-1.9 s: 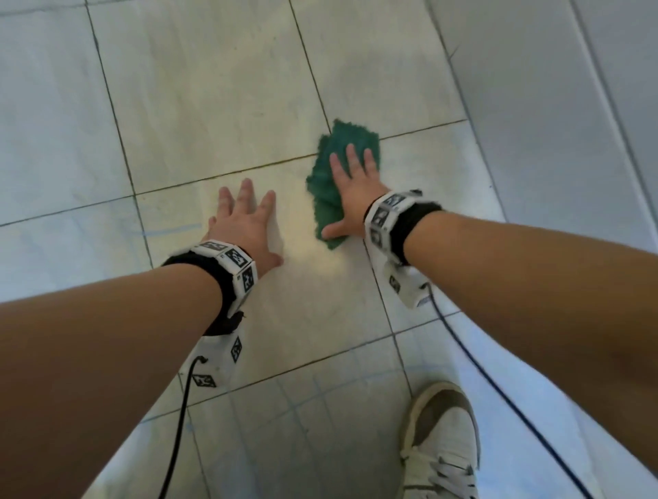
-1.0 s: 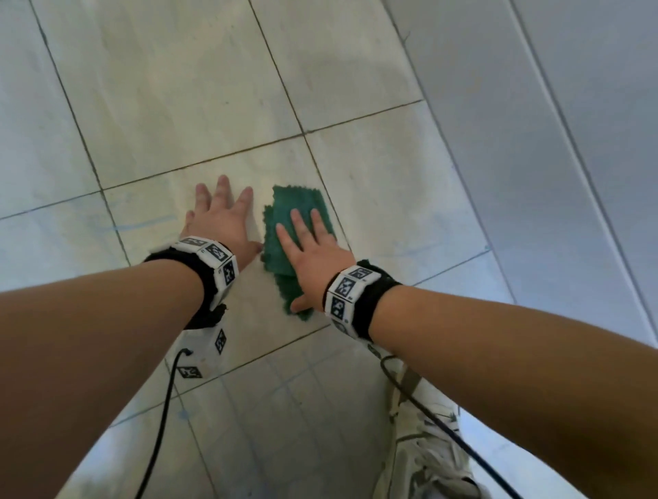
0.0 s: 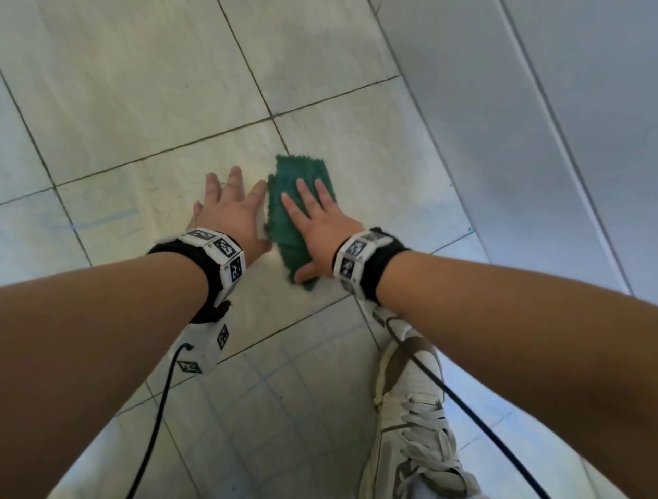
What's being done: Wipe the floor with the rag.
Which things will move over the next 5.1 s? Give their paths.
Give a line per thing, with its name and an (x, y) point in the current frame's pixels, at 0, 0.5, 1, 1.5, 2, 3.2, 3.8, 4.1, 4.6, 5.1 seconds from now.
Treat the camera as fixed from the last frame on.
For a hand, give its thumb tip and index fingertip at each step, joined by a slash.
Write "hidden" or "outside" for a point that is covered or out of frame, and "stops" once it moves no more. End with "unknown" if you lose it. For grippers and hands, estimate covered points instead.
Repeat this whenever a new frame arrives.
green rag: (300, 218) (426, 205) (306, 225) (407, 215) (254, 233) outside outside (139, 244) outside (138, 248)
left hand: (271, 239)/(260, 177) (267, 242)/(259, 177) (265, 240)/(259, 176) (266, 242)/(260, 178) (223, 265)/(214, 198) (48, 250)/outside (61, 277)/(8, 217) (184, 280)/(166, 216) (42, 300)/outside (180, 283)/(159, 216)
right hand: (295, 279)/(289, 192) (393, 251)/(426, 181) (299, 284)/(297, 197) (369, 260)/(406, 189) (250, 299)/(231, 208) (162, 270)/(131, 193) (159, 275)/(124, 190) (176, 274)/(140, 180) (188, 276)/(141, 178) (173, 283)/(129, 185)

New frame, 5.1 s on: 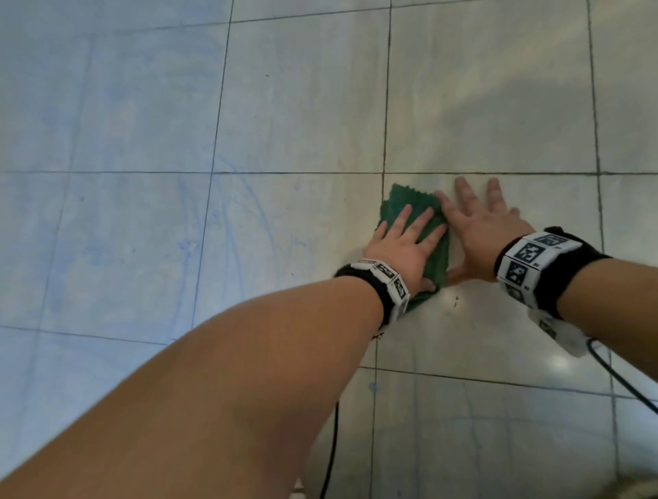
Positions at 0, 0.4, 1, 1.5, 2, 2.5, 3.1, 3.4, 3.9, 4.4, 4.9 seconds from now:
green rag: (413, 243) (254, 211) (279, 185) (241, 189) (253, 197) (253, 191) (362, 282) (363, 281) (277, 246) (238, 269) (237, 238)
left hand: (434, 287)/(443, 224) (286, 227)/(267, 176) (307, 203)/(291, 150) (274, 199)/(249, 153) (283, 210)/(263, 161) (286, 203)/(261, 158) (400, 315)/(380, 254) (397, 314)/(380, 251) (304, 272)/(290, 214) (271, 290)/(248, 233) (269, 257)/(248, 202)
right hand: (434, 286)/(437, 191) (382, 280)/(371, 188) (359, 278)/(343, 186) (355, 278)/(338, 186) (354, 276)/(338, 186) (350, 275)/(333, 187) (397, 289)/(354, 209) (400, 289)/(356, 211) (374, 304)/(345, 213) (364, 305)/(337, 213) (367, 303)/(337, 214)

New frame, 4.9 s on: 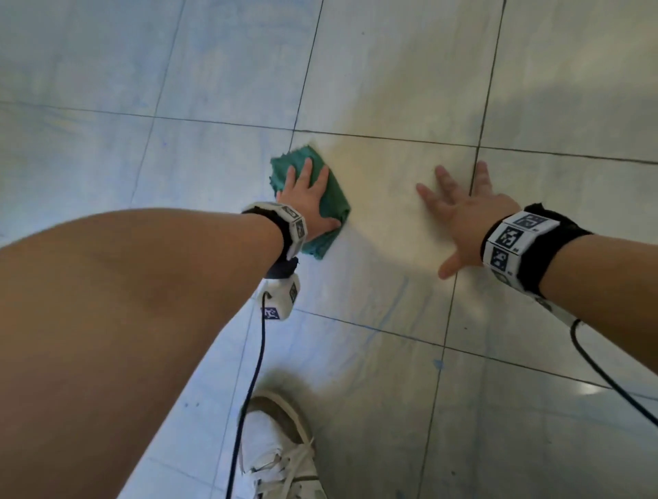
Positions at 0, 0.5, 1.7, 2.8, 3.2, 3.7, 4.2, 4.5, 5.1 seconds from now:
green rag: (309, 200) (310, 212) (316, 251) (338, 258) (496, 277) (360, 235) (473, 282) (353, 250) (340, 243)
left hand: (339, 223)/(325, 165) (337, 242)/(331, 181) (338, 288)/(342, 225) (360, 299)/(366, 231) (514, 334)/(536, 263) (384, 273)/(389, 205) (482, 340)/(509, 270) (378, 286)/(378, 219) (368, 280)/(364, 213)
right hand: (442, 280)/(421, 184) (439, 280)/(416, 185) (456, 296)/(436, 201) (469, 303)/(453, 207) (528, 309)/(523, 217) (526, 315)/(528, 216) (518, 313)/(521, 214) (454, 311)/(438, 220) (440, 313)/(422, 219)

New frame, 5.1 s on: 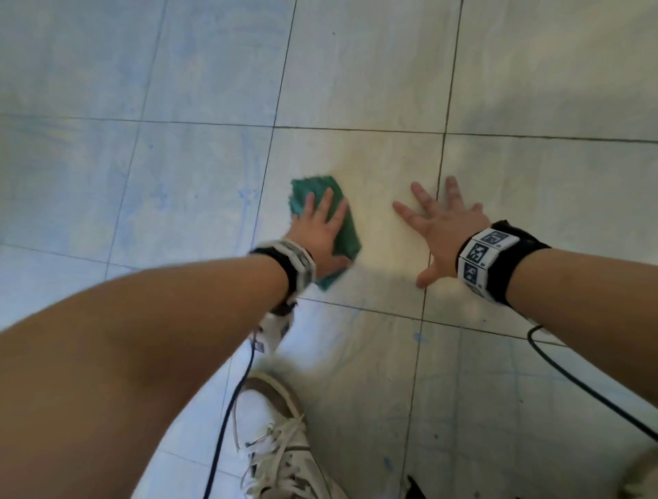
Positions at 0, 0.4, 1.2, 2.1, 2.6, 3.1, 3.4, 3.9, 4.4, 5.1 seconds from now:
green rag: (323, 230) (300, 254) (373, 254) (418, 259) stops
left hand: (350, 264)/(344, 201) (328, 285)/(318, 223) (388, 300)/(399, 235) (452, 306)/(456, 243) (493, 330)/(508, 188) unknown
right hand: (417, 289)/(397, 204) (417, 289)/(396, 203) (421, 288)/(399, 204) (488, 301)/(457, 218) outside unknown

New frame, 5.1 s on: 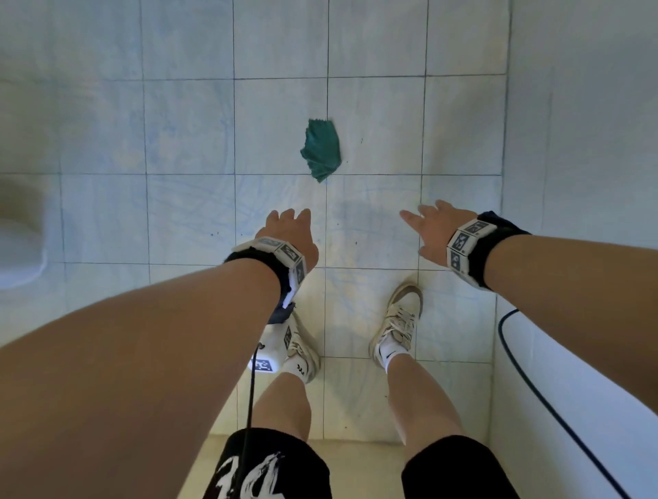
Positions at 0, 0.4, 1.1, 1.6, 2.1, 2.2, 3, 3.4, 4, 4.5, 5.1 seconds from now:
green rag: (321, 149) (321, 149) (321, 149) (363, 178) (353, 201) (352, 201) (361, 207) (351, 237) (359, 242) (411, 220) (408, 182)
left hand: (304, 243)/(301, 211) (291, 252)/(291, 224) (325, 224)/(318, 189) (337, 224)/(333, 192) (339, 221)/(337, 185) (340, 221)/(338, 185) (336, 222)/(338, 187) (338, 220)/(339, 187) (344, 230)/(345, 197) (350, 231)/(350, 196) (356, 234)/(358, 197)
right hand: (421, 245)/(406, 206) (372, 247)/(365, 212) (327, 178)/(326, 149) (355, 201)/(357, 175) (347, 222)/(346, 193) (346, 215)/(346, 186) (354, 223)/(356, 192) (345, 258)/(344, 225) (352, 261)/(356, 229) (387, 230)/(411, 208) (387, 197)/(408, 169)

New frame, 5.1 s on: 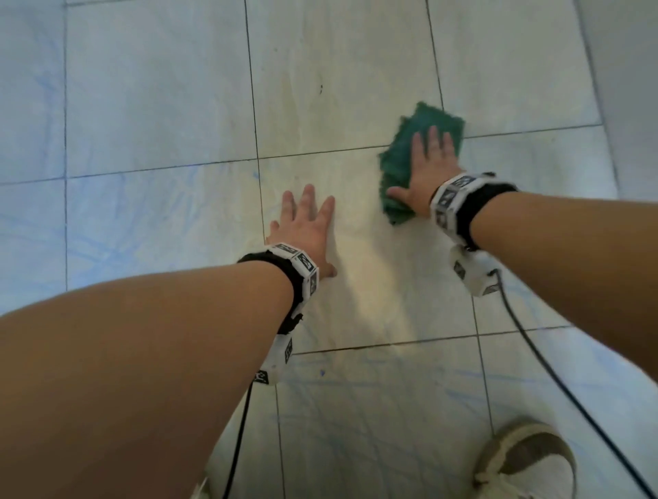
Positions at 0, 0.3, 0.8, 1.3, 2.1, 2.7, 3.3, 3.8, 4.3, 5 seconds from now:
green rag: (421, 162) (392, 210) (478, 151) (372, 165) (442, 124) (399, 131) (313, 124) (312, 115) (385, 129) (421, 196)
left hand: (333, 271)/(328, 196) (335, 268)/(329, 194) (335, 269)/(331, 195) (351, 243)/(334, 165) (353, 237)/(341, 164) (350, 239)/(341, 166) (354, 236)/(339, 169) (352, 239)/(342, 173) (352, 240)/(343, 171) (374, 246)/(361, 170)
right hand: (385, 190)/(418, 132) (368, 246)/(388, 180) (434, 173)/(485, 128) (346, 198)/(366, 137) (392, 148)/(441, 105) (367, 161)/(395, 105) (315, 156)/(301, 112) (302, 151)/(301, 94) (357, 160)/(382, 107) (391, 226)/(420, 168)

